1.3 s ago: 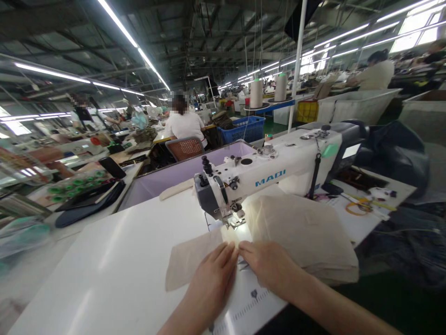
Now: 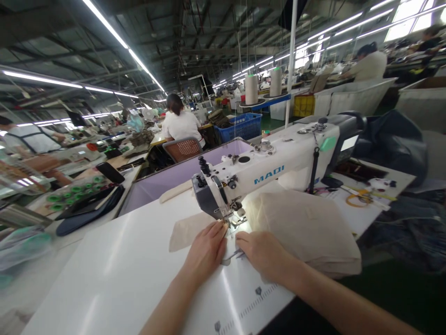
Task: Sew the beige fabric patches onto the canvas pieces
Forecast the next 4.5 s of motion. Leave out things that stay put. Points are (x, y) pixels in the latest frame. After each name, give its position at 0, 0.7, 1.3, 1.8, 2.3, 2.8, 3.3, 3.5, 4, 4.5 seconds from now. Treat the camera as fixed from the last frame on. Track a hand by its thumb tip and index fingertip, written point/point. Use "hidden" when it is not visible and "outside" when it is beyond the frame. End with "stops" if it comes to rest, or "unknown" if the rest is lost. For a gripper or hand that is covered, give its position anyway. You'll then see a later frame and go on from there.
beige fabric piece: (194, 231) (240, 286) (242, 278) (235, 262) (224, 258) (204, 268) (189, 194) (190, 200) stops
small thread snips: (240, 253) (245, 260) (244, 256) (236, 227) (253, 262) (256, 264) (263, 267) (295, 256) (295, 260) (303, 254)
left hand: (225, 238)/(231, 227) (233, 258)/(242, 249) (235, 257)/(240, 244) (231, 238)/(233, 239) (244, 258)/(231, 231) (220, 320)/(226, 277) (198, 219)/(201, 211) (212, 250)/(216, 238) (213, 256)/(217, 245) (255, 243)/(257, 228)
right hand: (247, 250)/(241, 252) (249, 254)/(243, 255) (249, 250)/(244, 253) (240, 236)/(239, 239) (261, 261)/(249, 261) (261, 261)/(246, 258) (268, 261)/(254, 259) (286, 257)/(282, 245) (295, 260)/(284, 258) (299, 260)/(295, 264)

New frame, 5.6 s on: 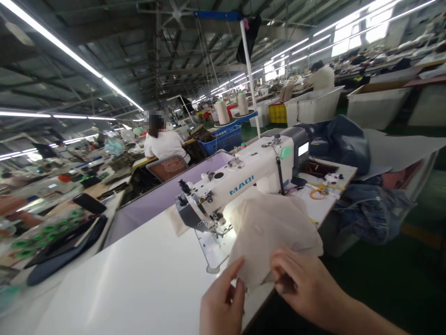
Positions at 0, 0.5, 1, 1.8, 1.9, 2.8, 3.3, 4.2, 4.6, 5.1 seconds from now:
beige fabric piece: (263, 240) (251, 257) (222, 271) (211, 282) (209, 279) (209, 280) (210, 279) (209, 284) (210, 285) (214, 278)
small thread snips: (286, 282) (256, 317) (260, 249) (242, 253) (241, 247) (235, 260) (235, 258) (237, 264) stops
left hand: (241, 274)/(241, 262) (223, 299)/(231, 302) (187, 290)/(202, 267) (181, 303)/(189, 310) (181, 294)/(187, 305) (180, 301)/(183, 305) (180, 300)/(184, 301) (178, 298)/(179, 312) (176, 298)/(180, 309) (184, 300)/(195, 295)
right hand: (287, 276)/(279, 281) (259, 303)/(242, 275) (248, 253)/(239, 254) (235, 265)/(229, 260) (235, 255)/(232, 239) (235, 262)/(234, 270) (235, 262)/(233, 268) (240, 262)/(235, 268) (240, 261)/(235, 267) (242, 258)/(238, 264)

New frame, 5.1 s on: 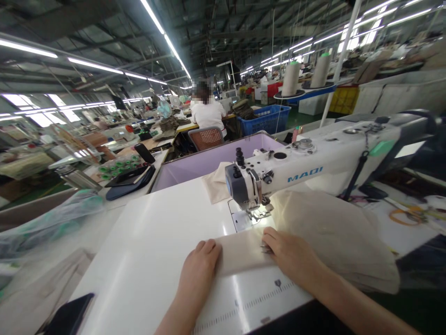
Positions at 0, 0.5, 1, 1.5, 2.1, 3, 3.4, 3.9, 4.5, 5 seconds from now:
beige fabric piece: (242, 251) (241, 227) (240, 225) (239, 224) (237, 219) (232, 207) (231, 206) (230, 207) (215, 245) (215, 246)
small thread snips: (267, 249) (262, 248) (262, 246) (260, 243) (263, 247) (262, 244) (261, 244) (261, 244) (261, 240) (260, 245)
left hand: (211, 257)/(220, 256) (244, 215)/(242, 210) (243, 213)/(243, 207) (243, 213)/(242, 207) (257, 247)/(266, 239) (248, 227)/(253, 219) (249, 226)/(253, 218) (248, 225)/(250, 215) (246, 226)/(252, 230) (250, 232)/(257, 228)
right hand: (274, 244)/(268, 248) (266, 248)/(260, 245) (267, 246)/(262, 244) (263, 241)/(261, 242) (271, 244)/(264, 245) (266, 241)/(261, 242) (266, 242)/(260, 241) (266, 241)/(261, 242) (266, 241)/(261, 240) (262, 246)/(260, 245)

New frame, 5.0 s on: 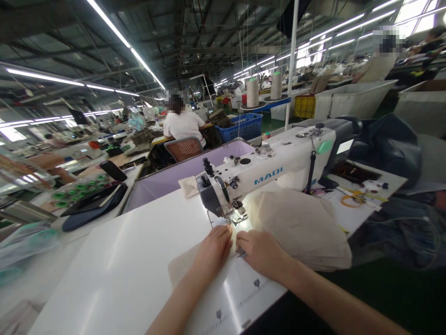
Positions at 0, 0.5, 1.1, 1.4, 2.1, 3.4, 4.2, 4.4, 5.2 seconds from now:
beige fabric piece: (195, 262) (195, 259) (196, 256) (198, 256) (194, 237) (191, 248) (220, 257) stops
small thread snips: (240, 251) (242, 250) (242, 249) (244, 254) (235, 225) (244, 258) (252, 246) (249, 256) (244, 246)
left hand: (230, 240)/(237, 234) (231, 240)/(237, 232) (231, 241)/(236, 232) (237, 257)/(246, 246) (228, 231)/(234, 226) (225, 241)/(227, 228) (197, 256)/(193, 261) stops
right hand: (242, 252)/(240, 251) (242, 250)/(242, 250) (244, 249)/(242, 250) (247, 249)/(244, 252) (240, 233)/(240, 238) (244, 251)/(241, 254) (256, 246)/(240, 244) (255, 255)/(239, 255) (245, 253)/(239, 239)

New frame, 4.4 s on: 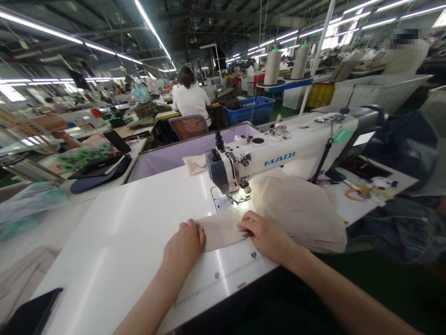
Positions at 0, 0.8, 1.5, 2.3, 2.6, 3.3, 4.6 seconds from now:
beige fabric piece: (220, 230) (219, 231) (219, 232) (199, 229) (198, 226) (199, 225) (199, 204)
small thread snips: (247, 233) (243, 223) (242, 223) (241, 228) (240, 226) (241, 226) (239, 221)
left hand: (198, 228)/(193, 233) (198, 228)/(193, 233) (199, 230)/(193, 233) (235, 221)/(236, 209) (233, 219)/(235, 208) (234, 220)/(235, 208) (228, 213)/(234, 206)
right hand: (253, 232)/(238, 231) (244, 230)/(239, 217) (242, 229)/(237, 217) (247, 226)/(243, 229) (246, 226)/(242, 227) (244, 224)/(240, 226) (243, 221)/(241, 223)

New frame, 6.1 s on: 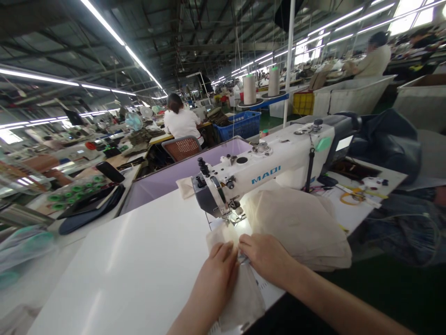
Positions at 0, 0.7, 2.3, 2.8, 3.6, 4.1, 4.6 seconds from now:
beige fabric piece: (237, 284) (234, 266) (218, 276) (213, 258) (189, 192) stops
beige fabric piece: hidden hidden (288, 226) (288, 226) (288, 226) (286, 218) (261, 252)
small thread snips: (243, 258) (237, 229) hidden hidden (296, 250) (303, 250) (296, 292)
left hand: (234, 262)/(241, 251) (233, 254)/(237, 246) (227, 264)/(226, 240) (221, 248)/(218, 231) (214, 235)/(217, 223) (264, 251)/(272, 230) (228, 288)/(245, 283)
right hand: (246, 253)/(243, 255) (241, 239)/(242, 243) unknown

